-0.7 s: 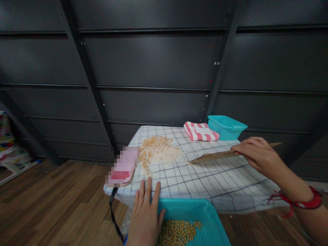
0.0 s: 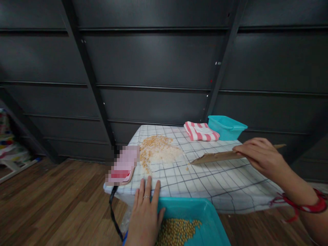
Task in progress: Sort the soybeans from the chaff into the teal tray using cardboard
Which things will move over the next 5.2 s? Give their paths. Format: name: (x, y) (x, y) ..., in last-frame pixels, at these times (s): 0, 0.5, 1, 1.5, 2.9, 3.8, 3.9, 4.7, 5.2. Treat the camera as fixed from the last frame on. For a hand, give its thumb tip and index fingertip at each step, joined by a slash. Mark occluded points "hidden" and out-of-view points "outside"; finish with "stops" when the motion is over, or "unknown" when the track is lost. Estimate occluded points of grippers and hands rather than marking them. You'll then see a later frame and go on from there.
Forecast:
brown cardboard strip: (232, 154) (230, 157) (226, 165) hidden (180, 133) (188, 133) (186, 129) (180, 135) (184, 135)
right hand: (242, 151)/(233, 152) (238, 153)/(230, 153) (235, 162)/(226, 162) unknown

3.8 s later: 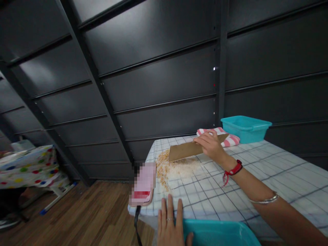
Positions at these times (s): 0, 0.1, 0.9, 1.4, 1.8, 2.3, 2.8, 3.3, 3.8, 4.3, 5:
brown cardboard strip: (196, 148) (193, 144) (189, 150) (192, 150) (197, 153) (195, 156) (193, 161) (193, 162) (194, 168) (191, 175) (195, 178)
left hand: (177, 233)/(178, 201) (177, 232)/(178, 201) (177, 232)/(178, 201) (177, 231)/(179, 200) (177, 231)/(179, 200) (179, 230)/(179, 200) (178, 231)/(178, 201) (176, 231)/(177, 201) (175, 232)/(175, 202) (171, 234)/(172, 203) (171, 234)/(172, 203)
right hand: (200, 141)/(192, 143) (198, 141)/(191, 142) (195, 146)/(187, 147) (197, 144)/(191, 146) (200, 144)/(195, 146) (199, 147)/(193, 151) (196, 153)/(189, 156) (194, 155)/(188, 158) (197, 162)/(190, 166) (196, 168)/(190, 172) (199, 173)/(194, 176)

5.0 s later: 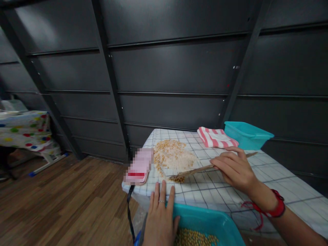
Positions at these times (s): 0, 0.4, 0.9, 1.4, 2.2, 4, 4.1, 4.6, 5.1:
brown cardboard strip: (210, 167) (211, 168) (219, 175) (223, 176) (224, 179) (238, 182) (235, 181) (223, 183) (239, 189)
right hand: (216, 163)/(211, 165) (217, 164)/(212, 165) (226, 169)/(220, 172) (231, 170)/(224, 175) (230, 173)/(225, 177) (242, 179)/(235, 181) (238, 177)/(233, 179) (225, 178)/(220, 180) (251, 185)/(241, 186)

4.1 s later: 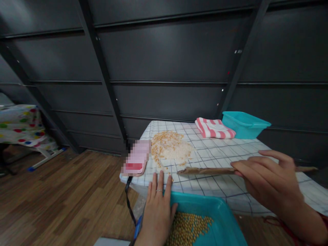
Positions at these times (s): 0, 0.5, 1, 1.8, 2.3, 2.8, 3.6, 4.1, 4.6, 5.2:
brown cardboard strip: (234, 171) (220, 173) (239, 179) (222, 171) (231, 157) (215, 127) (195, 128) (195, 129) stops
right hand: (238, 166)/(231, 169) (223, 168)/(217, 171) (252, 175)/(241, 176) (227, 163)/(221, 167) (236, 154)/(230, 156) (215, 120)/(212, 120) (189, 126)/(189, 117) (197, 121)/(193, 124) (201, 121)/(195, 123) (200, 123)/(194, 126)

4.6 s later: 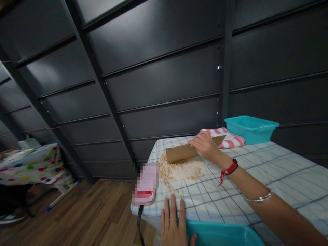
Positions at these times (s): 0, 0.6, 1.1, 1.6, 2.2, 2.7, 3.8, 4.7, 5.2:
brown cardboard strip: (193, 150) (192, 151) (192, 152) (193, 151) (190, 156) (191, 163) (192, 177) (194, 176) (201, 174)
right hand: (194, 142)/(189, 145) (193, 144)/(189, 147) (193, 145)/(189, 148) (194, 144)/(190, 147) (189, 148)/(188, 152) (191, 157)/(187, 158) (198, 171)/(191, 174) (199, 171)/(192, 173) (204, 171)/(199, 173)

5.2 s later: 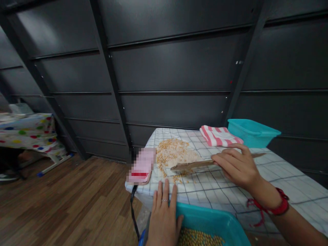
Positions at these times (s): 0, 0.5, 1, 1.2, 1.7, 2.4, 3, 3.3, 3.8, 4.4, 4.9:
brown cardboard strip: (212, 162) (218, 166) (219, 170) (214, 167) (229, 179) (236, 181) (229, 179) (222, 174) (216, 174) (211, 170) (208, 170)
left hand: (172, 213)/(176, 185) (172, 211)/(176, 184) (172, 211)/(176, 185) (172, 211)/(176, 184) (171, 210)/(176, 184) (172, 209)/(175, 183) (173, 209)/(172, 183) (173, 209)/(172, 182) (173, 208)/(171, 184) (172, 207)/(168, 183) (170, 208)/(168, 184)
right hand: (216, 159)/(210, 160) (223, 162)/(217, 164) (226, 165)/(221, 167) (218, 164)/(214, 165) (238, 176)/(230, 179) (242, 178)/(237, 181) (235, 175)/(229, 177) (228, 168)/(223, 172) (219, 168)/(214, 170) (216, 172)/(210, 173) (209, 170)/(207, 169)

